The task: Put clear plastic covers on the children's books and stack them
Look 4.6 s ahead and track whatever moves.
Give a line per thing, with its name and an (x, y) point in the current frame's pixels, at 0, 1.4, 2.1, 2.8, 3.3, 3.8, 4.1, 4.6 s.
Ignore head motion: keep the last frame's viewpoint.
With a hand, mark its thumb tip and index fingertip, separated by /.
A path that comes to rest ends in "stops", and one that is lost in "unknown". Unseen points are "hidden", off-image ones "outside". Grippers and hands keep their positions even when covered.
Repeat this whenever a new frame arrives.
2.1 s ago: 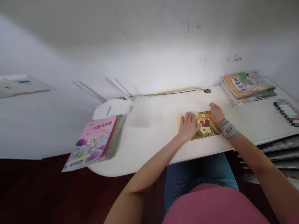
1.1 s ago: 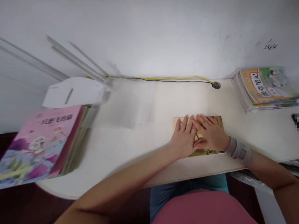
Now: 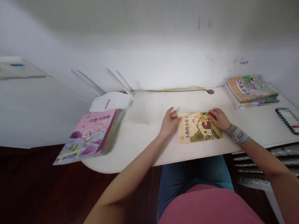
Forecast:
yellow picture book with house illustration: (199, 127) (200, 129) (200, 128) (248, 84) (251, 85) stops
clear plastic book cover: hidden hidden hidden hidden hidden (146, 111) (143, 113) (178, 112)
left hand: (180, 118)/(173, 108) (186, 115)/(179, 116) (185, 131)/(183, 129) (241, 86)/(240, 83) (233, 87)/(233, 83) (151, 117)/(145, 112) (147, 118)/(148, 121) (178, 117)/(185, 111)
right hand: (209, 116)/(208, 113) (212, 114)/(215, 114) (215, 111)/(215, 111) (214, 111)/(213, 113) (215, 110)/(214, 110) (215, 112)/(215, 112) (215, 113)/(215, 113) (186, 136)/(197, 111)

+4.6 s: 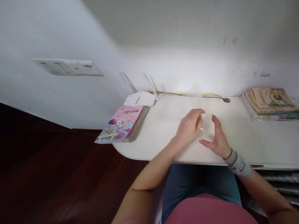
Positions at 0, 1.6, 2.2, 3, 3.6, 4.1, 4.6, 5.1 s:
pink picture book: (121, 123) (127, 113) (194, 127) (193, 130) (200, 131) (198, 130) (201, 130) (199, 129)
clear plastic book cover: (199, 114) (214, 129) stops
left hand: (198, 118)/(204, 113) (128, 123)/(125, 120) (188, 126)/(187, 121) (185, 132)/(182, 127) (222, 144)/(221, 122) (221, 141)/(226, 134) (186, 137)/(177, 122) (211, 145)/(223, 137)
right hand: (201, 138)/(214, 116) (236, 141)/(236, 134) (222, 146)/(222, 137) (203, 155)/(201, 143) (220, 141)/(216, 135) (231, 143)/(229, 132) (233, 143)/(226, 130) (228, 142)/(232, 133)

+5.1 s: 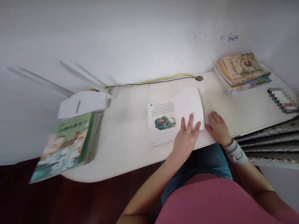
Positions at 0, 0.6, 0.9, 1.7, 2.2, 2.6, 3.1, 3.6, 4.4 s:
pink picture book: (176, 118) (177, 119) (177, 119) (178, 125) (178, 127) (178, 129) (179, 124) (178, 119) (180, 117)
clear plastic book cover: (188, 114) (188, 114) (188, 114) (189, 121) (189, 123) (187, 124) (187, 121) (185, 118) (185, 117)
left hand: (189, 133)/(200, 122) (199, 130)/(203, 122) (199, 130)/(205, 121) (200, 136)/(205, 128) (200, 139)/(204, 130) (197, 143)/(201, 135) (198, 136)/(204, 129) (195, 134)/(203, 125) (199, 131)/(202, 124)
right hand: (207, 124)/(209, 114) (212, 121)/(209, 113) (209, 122)/(209, 115) (211, 117)/(207, 114) (209, 114)/(207, 114) (209, 107)/(205, 104) (210, 113)/(206, 106) (211, 131)/(210, 117) (209, 132)/(208, 119)

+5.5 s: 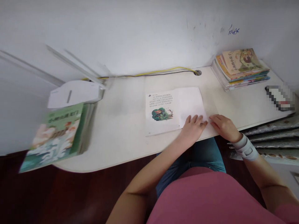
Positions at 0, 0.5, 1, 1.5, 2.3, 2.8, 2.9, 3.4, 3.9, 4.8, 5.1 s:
pink picture book: (175, 111) (175, 111) (175, 111) (175, 112) (177, 114) (178, 113) (178, 114) (181, 112) (182, 111) (185, 110) (186, 109)
left hand: (201, 127)/(206, 122) (200, 126)/(206, 122) (200, 126)/(207, 121) (190, 123)/(182, 108) (196, 126)/(188, 112) (195, 123)/(191, 109) (195, 123)/(191, 109) (200, 120)/(192, 106) (204, 118)/(196, 104) unknown
right hand: (212, 122)/(208, 120) (206, 117)/(207, 119) (212, 119)/(204, 122) (209, 120)/(211, 106) (208, 123)/(208, 109) (211, 117)/(210, 104) (211, 117)/(210, 104) stops

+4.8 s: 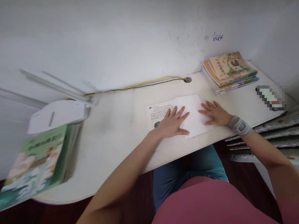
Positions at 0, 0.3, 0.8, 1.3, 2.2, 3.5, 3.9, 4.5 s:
pink picture book: (177, 120) (178, 119) (179, 120) (183, 118) (183, 119) (182, 115) stops
clear plastic book cover: (176, 120) (176, 120) (177, 120) (181, 119) (182, 120) (182, 115) stops

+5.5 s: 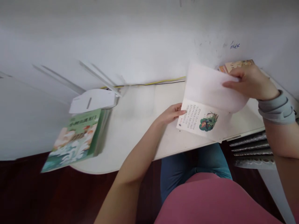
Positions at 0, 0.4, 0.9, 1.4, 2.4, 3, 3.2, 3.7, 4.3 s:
pink picture book: (207, 107) (200, 115) (208, 117) (207, 116) (209, 112) (206, 114) (205, 115) stops
clear plastic book cover: (206, 111) (195, 119) (191, 115) (180, 121) (180, 123) (174, 121) stops
left hand: (187, 114)/(189, 110) (180, 98)/(179, 95) (179, 79)/(185, 90) (192, 119)/(191, 117) (204, 126)/(196, 115) (178, 123)/(176, 113) (179, 126)/(175, 116) (180, 127)/(174, 117) (183, 129)/(174, 116)
right hand: (222, 83)/(232, 87) (223, 103)/(227, 105) (220, 108)/(215, 113) (219, 113)/(218, 107) (212, 106)/(206, 94) (183, 116)/(176, 109) (183, 115)/(178, 109) (179, 119)/(174, 113) (185, 105)/(187, 97)

